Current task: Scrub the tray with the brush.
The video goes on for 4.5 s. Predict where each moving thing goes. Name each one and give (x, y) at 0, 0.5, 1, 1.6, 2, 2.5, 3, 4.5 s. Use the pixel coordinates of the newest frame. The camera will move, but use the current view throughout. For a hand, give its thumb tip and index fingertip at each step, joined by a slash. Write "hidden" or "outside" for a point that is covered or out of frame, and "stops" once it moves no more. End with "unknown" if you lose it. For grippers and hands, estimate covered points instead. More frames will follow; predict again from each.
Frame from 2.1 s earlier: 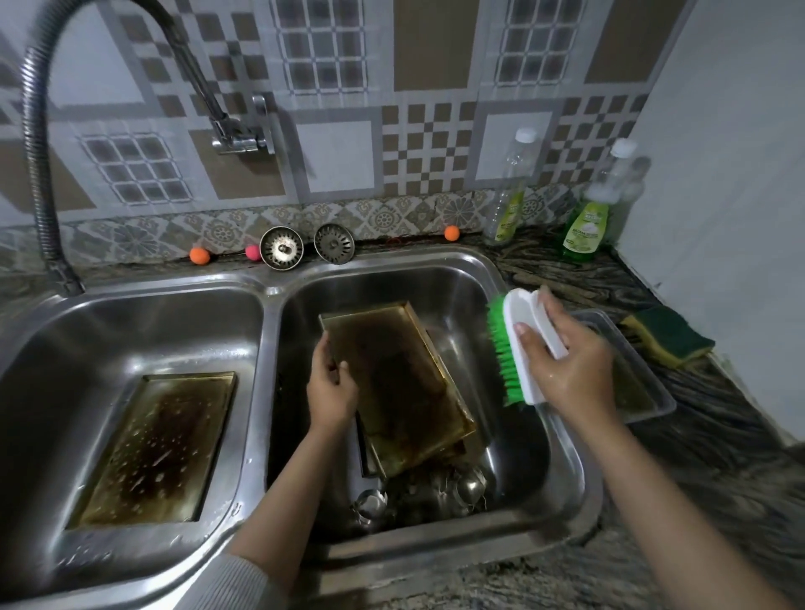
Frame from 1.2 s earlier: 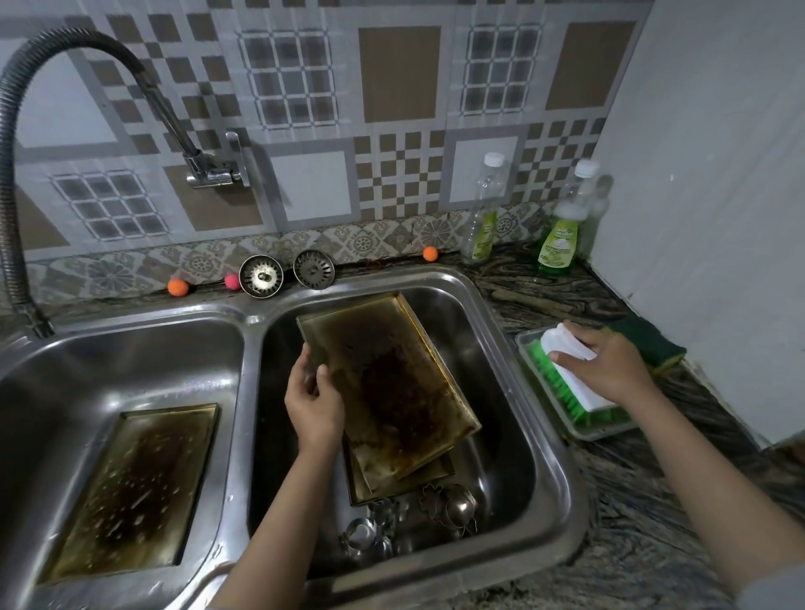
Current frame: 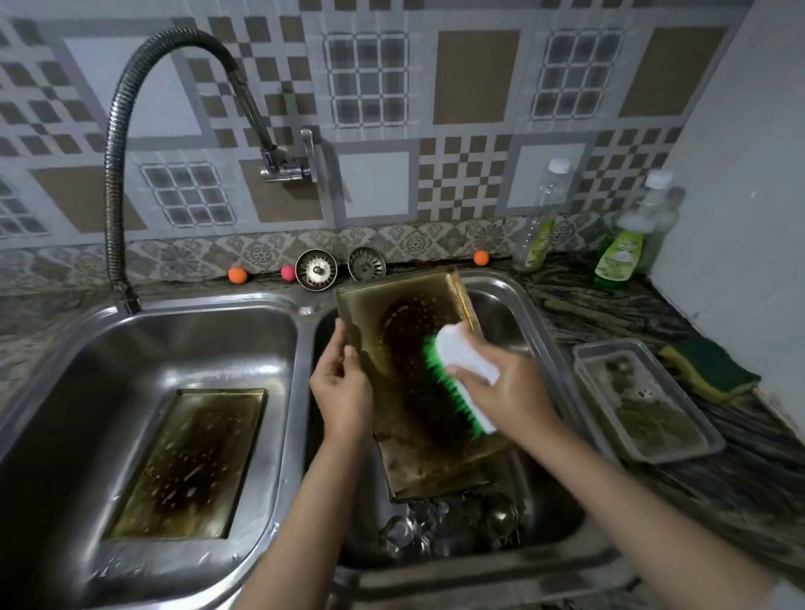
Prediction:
white scrub brush with green bristles: (462, 377) (461, 321) (422, 354) (422, 396) (419, 411) (414, 416) (434, 393) (514, 333)
stained rectangular metal tray: (421, 377) (459, 401) (443, 388) (421, 363) (421, 362) (413, 350) (398, 377) (434, 380)
left hand: (350, 348)/(343, 322) (393, 350)/(389, 316) (370, 345)/(364, 314) (350, 338)/(340, 309) (349, 342)/(339, 314) (334, 335)/(321, 306) (327, 347)/(316, 318) (340, 354)/(335, 326)
right hand: (447, 367)/(462, 317) (446, 306)/(469, 272) (416, 345)/(435, 298) (409, 391)/(435, 338) (403, 407)/(431, 349) (404, 410)/(422, 353) (423, 388)/(438, 340) (484, 374)/(480, 327)

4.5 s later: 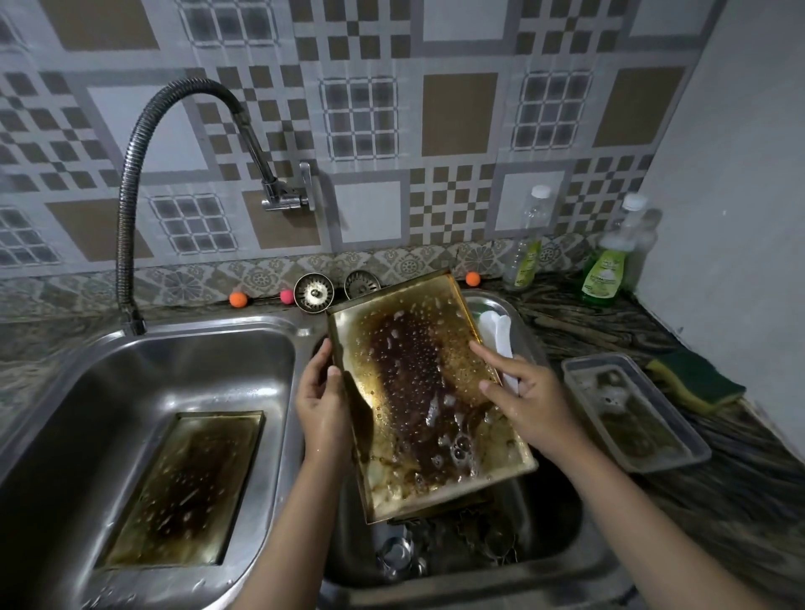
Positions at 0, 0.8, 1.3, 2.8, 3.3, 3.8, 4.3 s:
white scrub brush with green bristles: (499, 346) (455, 363) (468, 383) (458, 394) (485, 357) (471, 350) (436, 370)
stained rectangular metal tray: (425, 394) (424, 401) (449, 431) (411, 401) (420, 404) (440, 430) (429, 432)
left hand: (335, 370)/(331, 343) (422, 338)/(414, 321) (398, 372)/(380, 339) (369, 355)/(351, 323) (375, 355)/(361, 318) (400, 373)/(392, 337) (381, 371)/(373, 337)
right hand: (473, 386)/(467, 341) (448, 422)/(435, 361) (456, 383)/(472, 324) (452, 378)/(474, 338) (470, 340)/(493, 312) (463, 337)/(487, 307) (433, 359)/(458, 318)

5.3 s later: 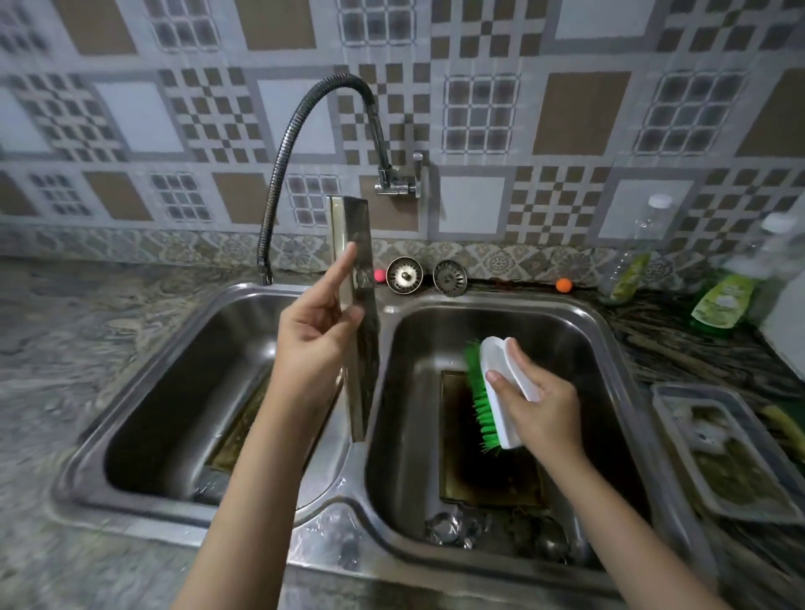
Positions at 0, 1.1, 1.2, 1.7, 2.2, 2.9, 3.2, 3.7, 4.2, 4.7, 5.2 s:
white scrub brush with green bristles: (496, 392) (445, 416) (447, 417) (520, 415) (568, 428) (721, 441) (711, 442) (569, 354) (521, 335) (539, 370) (537, 364)
stained rectangular metal tray: (355, 317) (273, 418) stops
stained rectangular metal tray: (488, 438) (488, 438) (488, 438) (490, 438) (489, 438) (497, 401) (497, 387) (540, 406) (531, 405) (502, 387) (482, 372)
left hand: (366, 313)/(356, 250) (326, 392)/(317, 383) (328, 380)/(318, 373) (457, 396)/(450, 393) (453, 415)/(446, 402) (482, 394)/(483, 346) (476, 378)/(479, 336) (492, 383)/(501, 339) (483, 372)/(486, 336) (451, 361)/(450, 328) (428, 355)/(427, 321)
right hand: (487, 378)/(508, 342) (442, 402)/(458, 375) (443, 401)/(460, 375) (515, 398)/(537, 374) (562, 413)/(582, 386) (700, 417)/(712, 388) (694, 422)/(707, 393) (563, 341)/(576, 305) (515, 327)/(527, 295) (528, 358)/(536, 322) (526, 352)/(538, 315)

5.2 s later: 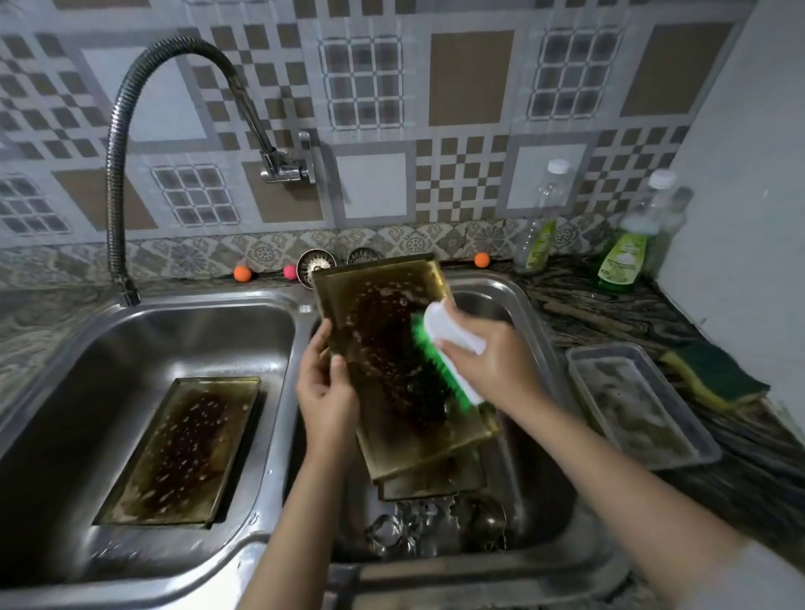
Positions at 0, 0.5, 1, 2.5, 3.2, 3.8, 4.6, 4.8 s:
white scrub brush with green bristles: (450, 352) (429, 363) (456, 333) (494, 340) (475, 368) (492, 330) (473, 368) (449, 412)
stained rectangular metal tray: (402, 365) (384, 322) (408, 356) (456, 387) (459, 411) (457, 419) (425, 379) (397, 354)
left hand: (337, 359)/(329, 323) (336, 328)/(324, 291) (351, 353)/(342, 317) (434, 328)/(444, 306) (409, 356)/(396, 319) (392, 363)/(382, 323) (372, 336)/(357, 293) (348, 315)/(326, 275)
right hand: (438, 341)/(446, 300) (419, 356)/(437, 314) (448, 320)/(467, 288) (475, 388)/(468, 340) (467, 376)/(476, 325) (486, 309)/(507, 277) (469, 352)/(497, 313) (444, 404)/(470, 356)

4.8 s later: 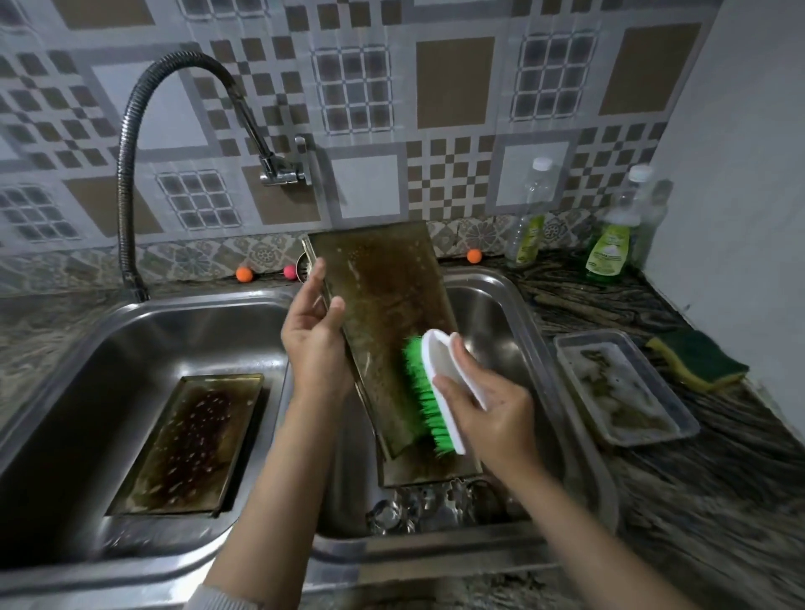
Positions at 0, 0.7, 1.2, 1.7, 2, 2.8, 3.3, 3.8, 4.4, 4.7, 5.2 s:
white scrub brush with green bristles: (439, 391) (406, 337) (458, 392) (470, 336) (421, 338) (204, 359) (208, 379) (264, 369) (448, 363) (582, 340) (609, 374)
stained rectangular metal tray: (387, 333) (432, 416) (373, 373) (366, 385) (344, 397) (192, 405) (174, 416) (196, 442) (184, 442) stops
stained rectangular metal tray: (428, 463) (428, 463) (428, 463) (428, 463) (428, 463) (428, 463) (428, 463) (428, 463) (416, 417) (425, 421) (433, 393)
left hand: (344, 304)/(322, 267) (377, 346)/(366, 310) (318, 336)/(296, 298) (285, 351)/(270, 311) (260, 371)/(254, 335) (170, 369)/(169, 354) (102, 411)/(113, 389) (156, 424)/(171, 403) (380, 391)/(377, 386) (391, 431)/(377, 420) (406, 383)/(397, 373)
right hand: (435, 384)/(458, 339) (404, 327)/(426, 277) (451, 382)/(472, 337) (444, 367)/(453, 325) (394, 380)/(402, 336) (194, 380)/(201, 331) (212, 363)/(202, 330) (266, 352)/(271, 330) (450, 343)/(456, 323) (589, 323)/(594, 300) (609, 352)/(609, 335)

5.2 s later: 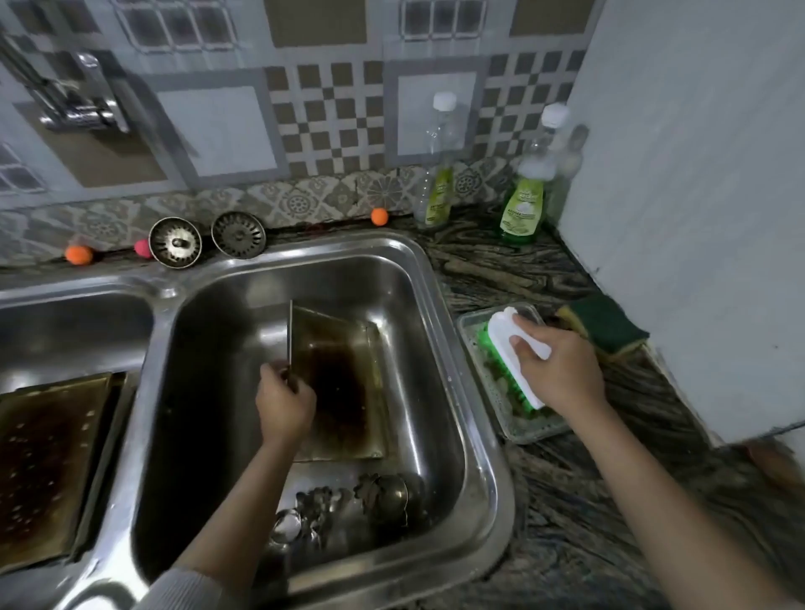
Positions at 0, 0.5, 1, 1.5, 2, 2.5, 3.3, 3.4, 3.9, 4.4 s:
white scrub brush with green bristles: (513, 358) (508, 364) (306, 365) (307, 341) (274, 362) (289, 376) (328, 313) (255, 334) (288, 307) (257, 325)
stained rectangular metal tray: (335, 384) (317, 357) (310, 371) (265, 365) (297, 355) (247, 336) (310, 378) (315, 381) (305, 380) (312, 379)
left hand: (298, 380)/(288, 369) (281, 370)/(271, 328) (225, 390)/(218, 337) (172, 382)/(160, 337) (230, 368)/(220, 323) (167, 368)/(144, 327) (218, 394)/(209, 349) (228, 392)/(216, 349) (212, 395)/(206, 349) (223, 386)/(220, 346)
right hand: (514, 334)/(515, 313) (507, 339)/(505, 317) (310, 331)/(303, 299) (311, 316)/(311, 289) (284, 348)/(289, 314) (300, 359)/(302, 327) (335, 292)/(341, 266) (271, 308)/(275, 275) (298, 282)/(301, 248) (274, 301)/(274, 267)

